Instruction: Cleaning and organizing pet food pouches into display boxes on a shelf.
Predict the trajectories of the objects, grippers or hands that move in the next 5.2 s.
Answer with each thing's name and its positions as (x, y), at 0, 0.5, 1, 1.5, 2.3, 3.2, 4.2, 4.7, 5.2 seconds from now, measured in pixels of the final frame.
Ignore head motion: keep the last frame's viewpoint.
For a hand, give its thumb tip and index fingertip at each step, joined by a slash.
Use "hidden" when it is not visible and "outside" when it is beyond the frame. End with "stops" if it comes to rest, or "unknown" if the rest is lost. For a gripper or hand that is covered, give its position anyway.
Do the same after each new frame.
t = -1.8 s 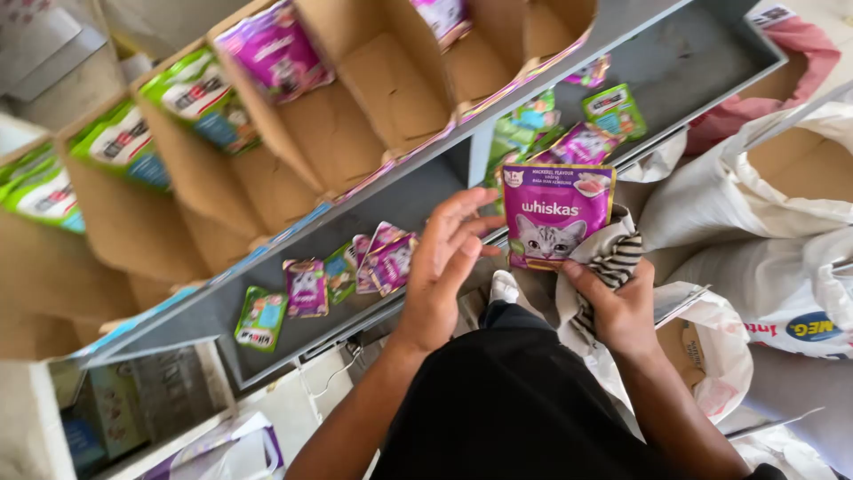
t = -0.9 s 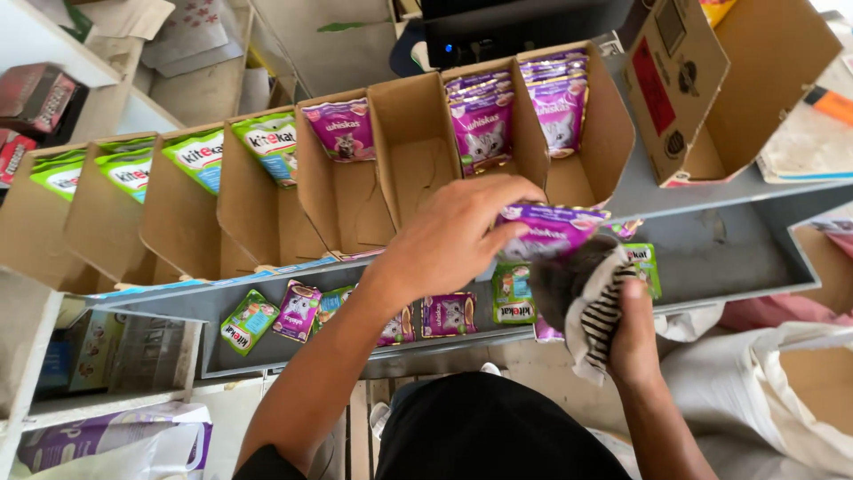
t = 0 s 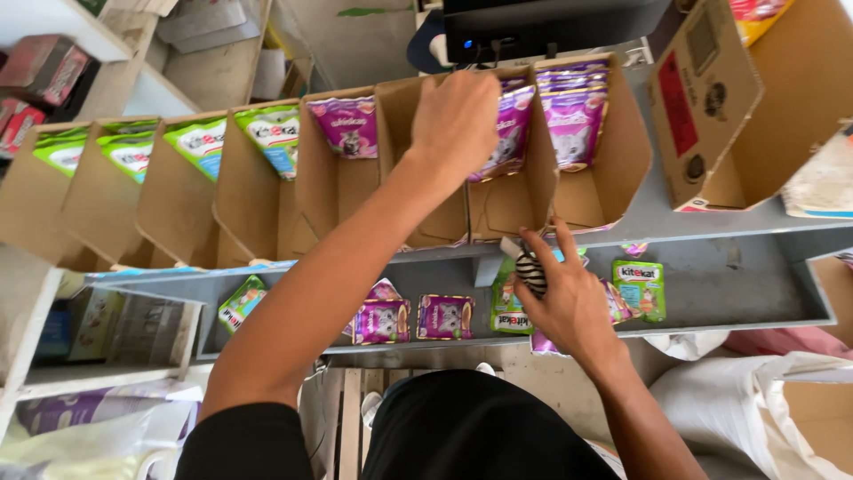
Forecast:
purple Whiskas pouch: (445, 317) (445, 317) (445, 317) (445, 317) (445, 317) (445, 317) (489, 305) (358, 352) (251, 376)
grey and black striped cloth: (529, 271) (534, 270) (531, 261) (536, 260) (535, 263) (575, 325) (576, 407) (416, 404) (316, 435)
left hand: (477, 121)/(484, 107) (493, 109)/(495, 106) (520, 191)/(517, 191) (526, 185)/(516, 174) (545, 204)/(530, 180) (398, 318)/(400, 317) (484, 309)/(488, 294) (362, 327)/(370, 305) (248, 356)/(293, 364)
right hand: (519, 283)/(525, 233) (522, 281)/(526, 234) (520, 273)/(525, 228) (520, 270)/(528, 223) (513, 269)/(525, 238) (587, 317)/(621, 306) (604, 388)/(596, 382) (399, 392)/(410, 391) (291, 436)/(314, 413)

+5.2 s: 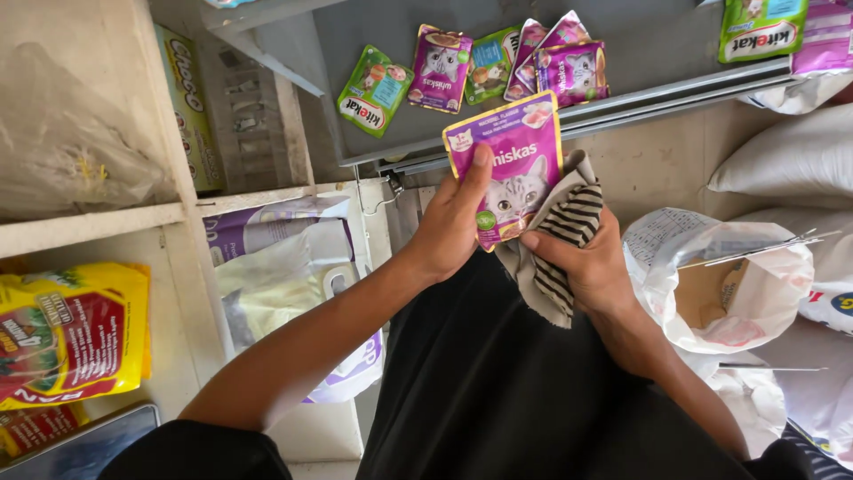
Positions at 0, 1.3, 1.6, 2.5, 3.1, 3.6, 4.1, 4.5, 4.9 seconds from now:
purple Whiskas pouch: (508, 171) (480, 192) (478, 205) (482, 230) (476, 206) (506, 224) (515, 220) (510, 227) (514, 230)
grey and black striped cloth: (560, 237) (572, 257) (684, 221) (492, 232) (495, 224) (503, 239) (519, 222) (515, 228) (510, 234)
left hand: (479, 149)/(524, 156) (450, 170)/(498, 164) (432, 182)/(514, 156) (414, 188)/(494, 180) (401, 168)/(486, 164) (432, 189)/(517, 186) (428, 186)/(541, 163) (431, 194)/(525, 181) (439, 200)/(529, 195)
right hand: (520, 246)/(544, 216) (533, 268)/(555, 239) (707, 233)/(630, 202) (469, 291)/(480, 208) (577, 418)/(520, 373) (467, 321)/(483, 226) (500, 244)/(516, 173) (482, 276)/(487, 206) (486, 272)/(489, 201)

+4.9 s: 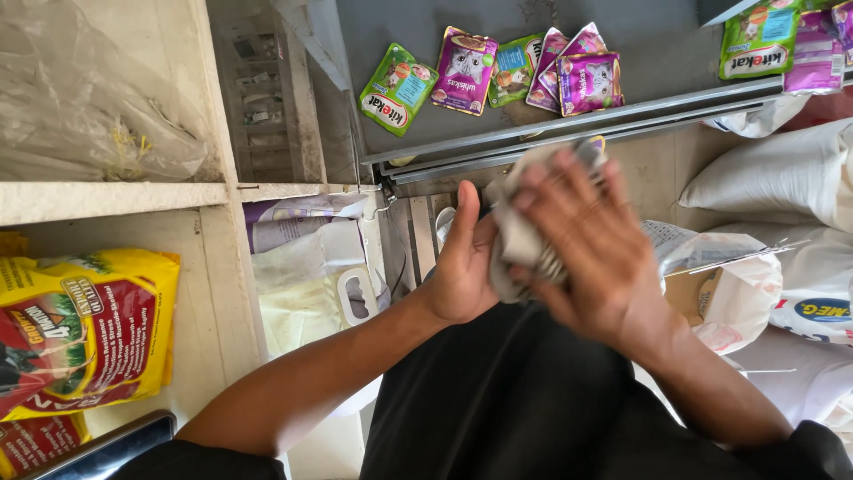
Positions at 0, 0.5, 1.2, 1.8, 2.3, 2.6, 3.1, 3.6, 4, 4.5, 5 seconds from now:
purple Whiskas pouch: (553, 220) (554, 218) (554, 217) (550, 219) (551, 215) (555, 217) (568, 210) (562, 212) (568, 215) (570, 209) (575, 217)
grey and black striped cloth: (540, 227) (536, 244) (547, 217) (558, 219) (544, 226) (550, 222) (575, 243) (580, 217) (559, 236) (564, 229) (578, 213)
left hand: (462, 192)/(555, 190) (457, 189)/(544, 195) (462, 187)/(561, 175) (461, 188)/(562, 163) (462, 194)/(555, 187) (462, 192)/(563, 179) (466, 177)/(567, 186) (464, 175)/(572, 176) (477, 186)/(561, 191) (477, 180)/(579, 176) (488, 180)/(593, 173)
right hand: (510, 266)/(522, 192) (499, 301)/(499, 227) (524, 248)/(541, 172) (535, 243)/(566, 167) (522, 264)/(535, 188) (528, 253)/(547, 181) (549, 296)/(550, 221) (543, 262)/(575, 182) (522, 293)/(525, 216) (540, 266)/(564, 190) (552, 250)/(579, 175)

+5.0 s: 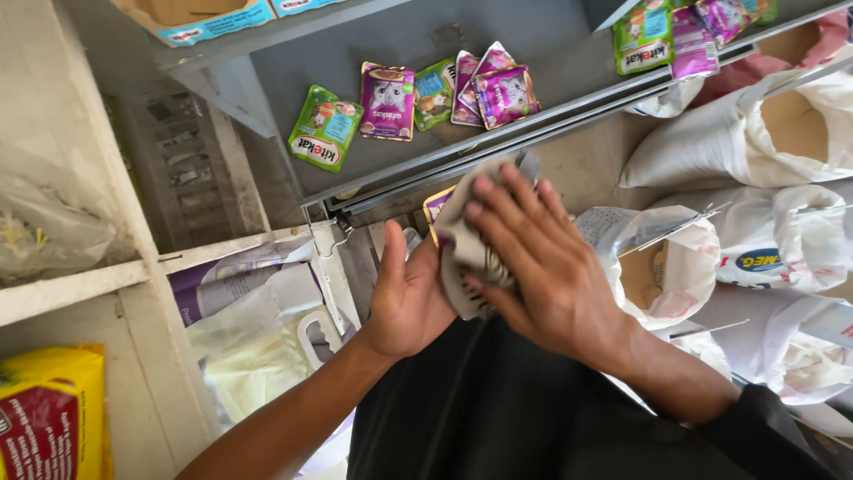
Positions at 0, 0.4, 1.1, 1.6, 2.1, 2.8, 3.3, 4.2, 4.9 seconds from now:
grey and black striped cloth: (482, 240) (491, 229) (495, 226) (484, 246) (485, 244) (494, 227) (480, 248) (482, 258) (480, 244)
left hand: (392, 223)/(491, 197) (394, 224)/(498, 198) (390, 215)/(499, 189) (399, 223)/(476, 199) (400, 221)/(474, 198) (396, 215)/(502, 194) (394, 222)/(475, 205) (391, 223)/(479, 210) (398, 220)/(478, 194)
right hand: (468, 279)/(472, 205) (473, 268)/(486, 187) (477, 263)/(487, 186) (460, 306)/(450, 233) (461, 306)/(449, 231) (472, 261)/(484, 182) (460, 314)/(448, 239) (456, 330)/(445, 249) (462, 294)/(457, 211)

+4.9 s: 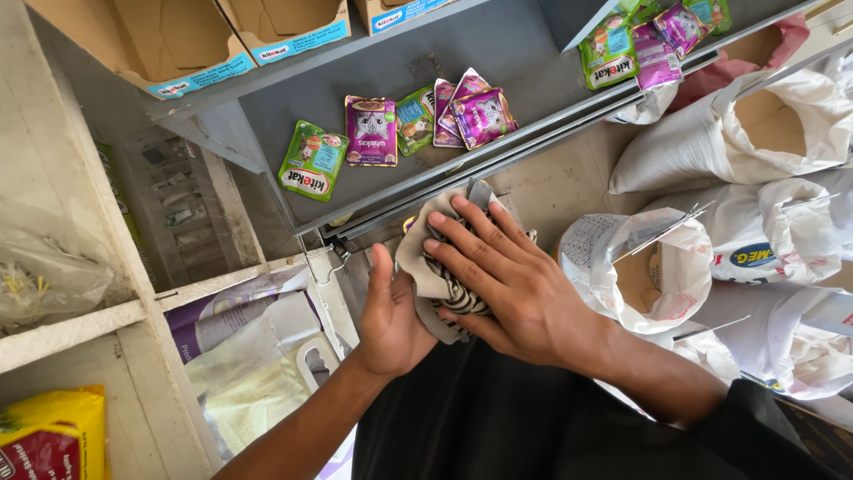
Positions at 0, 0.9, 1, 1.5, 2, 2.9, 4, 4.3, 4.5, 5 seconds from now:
purple Whiskas pouch: (464, 263) (465, 262) (465, 263) (461, 258) (460, 259) (465, 263) (457, 262) (452, 260) (455, 262) (449, 244)
grey and black striped cloth: (453, 267) (454, 266) (454, 266) (459, 250) (454, 282) (459, 270) (450, 286) (453, 278) (457, 257) (449, 287)
left hand: (376, 250)/(451, 218) (378, 248)/(452, 216) (377, 249)/(453, 217) (370, 245)/(464, 214) (369, 251)/(445, 239) (379, 257)/(450, 225) (367, 257)/(439, 242) (362, 258)/(445, 232) (366, 256)/(456, 226) (356, 246)/(440, 231)
right hand: (442, 315)/(428, 238) (446, 315)/(430, 238) (446, 315)/(430, 238) (447, 284)/(446, 209) (437, 350)/(417, 275) (441, 333)/(431, 253) (441, 358)/(411, 283) (437, 335)/(425, 257) (436, 294)/(437, 213) (439, 356)/(412, 284)

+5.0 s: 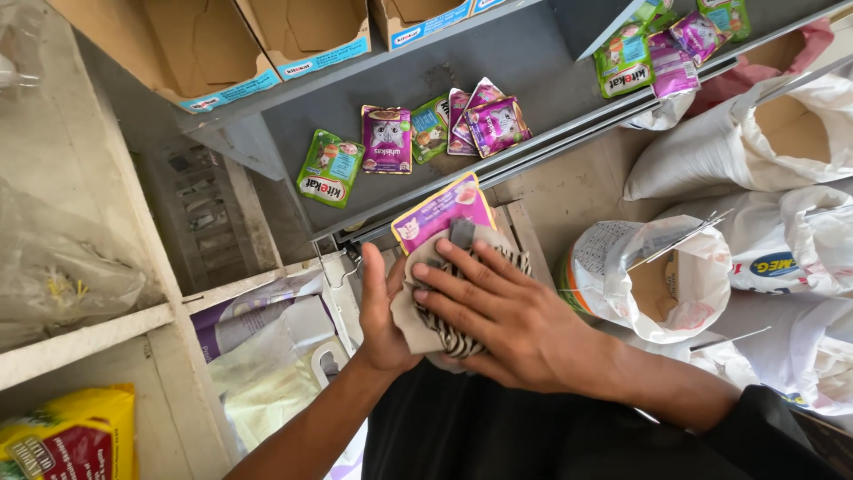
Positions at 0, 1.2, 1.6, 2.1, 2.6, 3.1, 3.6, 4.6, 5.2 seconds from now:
purple Whiskas pouch: (456, 251) (448, 243) (432, 236) (421, 230) (403, 227) (395, 230) (395, 232) (411, 239) (448, 237)
grey and black striped cloth: (456, 293) (466, 276) (459, 299) (460, 271) (459, 280) (459, 304) (469, 275) (503, 250) (470, 284)
left hand: (365, 253)/(446, 239) (366, 254)/(442, 229) (393, 244)/(438, 221) (383, 241)/(430, 223) (360, 236)/(410, 195) (354, 235)/(400, 184) (357, 235)/(405, 181) (370, 237)/(425, 194) (378, 251)/(441, 222)
right hand: (446, 361)/(420, 290) (446, 333)/(436, 262) (451, 360)/(421, 298) (453, 330)/(434, 260) (451, 333)/(435, 270) (456, 367)/(427, 302) (465, 322)/(449, 265) (497, 281)/(484, 222) (468, 337)/(442, 285)

